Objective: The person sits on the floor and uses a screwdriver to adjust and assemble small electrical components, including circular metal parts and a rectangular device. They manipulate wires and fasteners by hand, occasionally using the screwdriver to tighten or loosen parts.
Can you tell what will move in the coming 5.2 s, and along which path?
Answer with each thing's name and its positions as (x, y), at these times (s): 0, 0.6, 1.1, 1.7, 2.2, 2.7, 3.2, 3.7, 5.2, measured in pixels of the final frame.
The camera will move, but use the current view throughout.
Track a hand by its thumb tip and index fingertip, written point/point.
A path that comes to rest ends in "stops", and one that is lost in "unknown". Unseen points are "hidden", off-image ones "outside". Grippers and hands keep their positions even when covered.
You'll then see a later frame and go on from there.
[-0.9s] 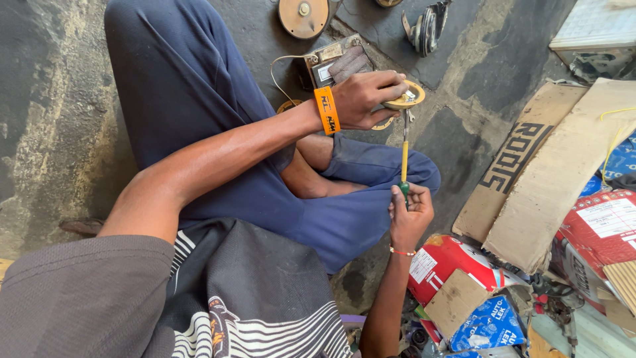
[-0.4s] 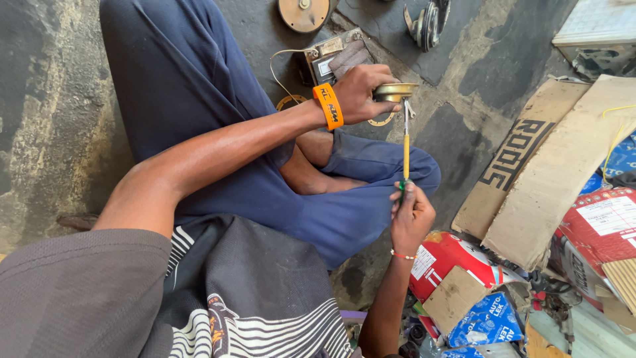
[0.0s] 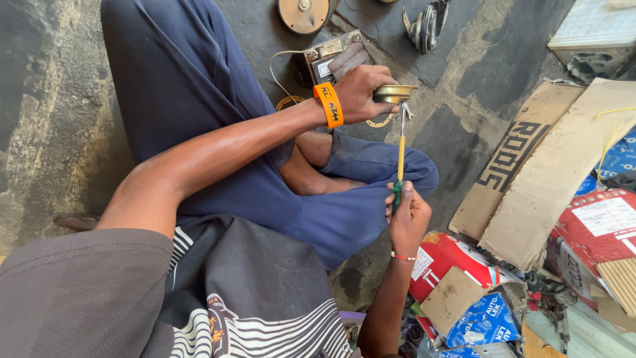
round brass horn housing: (394, 93) (392, 93) (387, 77) (384, 76) (385, 77) (384, 76) (385, 76) (400, 84) (385, 78)
yellow screwdriver with green handle: (400, 159) (402, 154) (398, 142) (402, 139) (399, 141) (402, 138) (402, 137) (407, 147) (402, 141)
left hand: (398, 113)/(394, 98) (397, 110)/(392, 96) (390, 95)/(386, 81) (389, 93)/(385, 80) (388, 93)/(383, 81) (388, 91)/(383, 79) (389, 92)/(383, 80) (392, 104)/(401, 78) (389, 95)/(384, 83)
right hand: (406, 183)/(391, 188) (398, 182)/(397, 187) (405, 169)/(392, 171) (408, 164)/(403, 168) (410, 166)/(402, 167) (401, 165)/(408, 164) (413, 164)/(404, 169) (408, 173)/(405, 173) (403, 164)/(409, 172)

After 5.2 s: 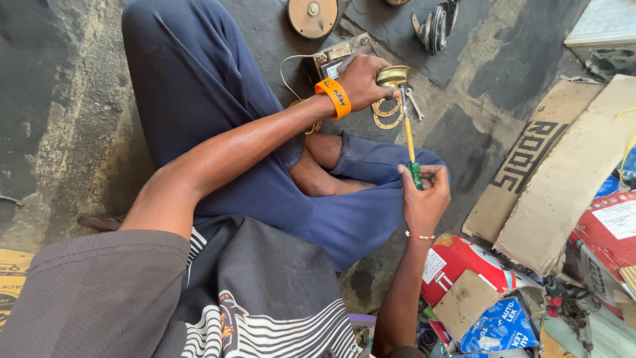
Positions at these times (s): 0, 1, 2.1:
right hand: (411, 162)/(417, 170) (408, 160)/(404, 168) (413, 163)/(408, 169)

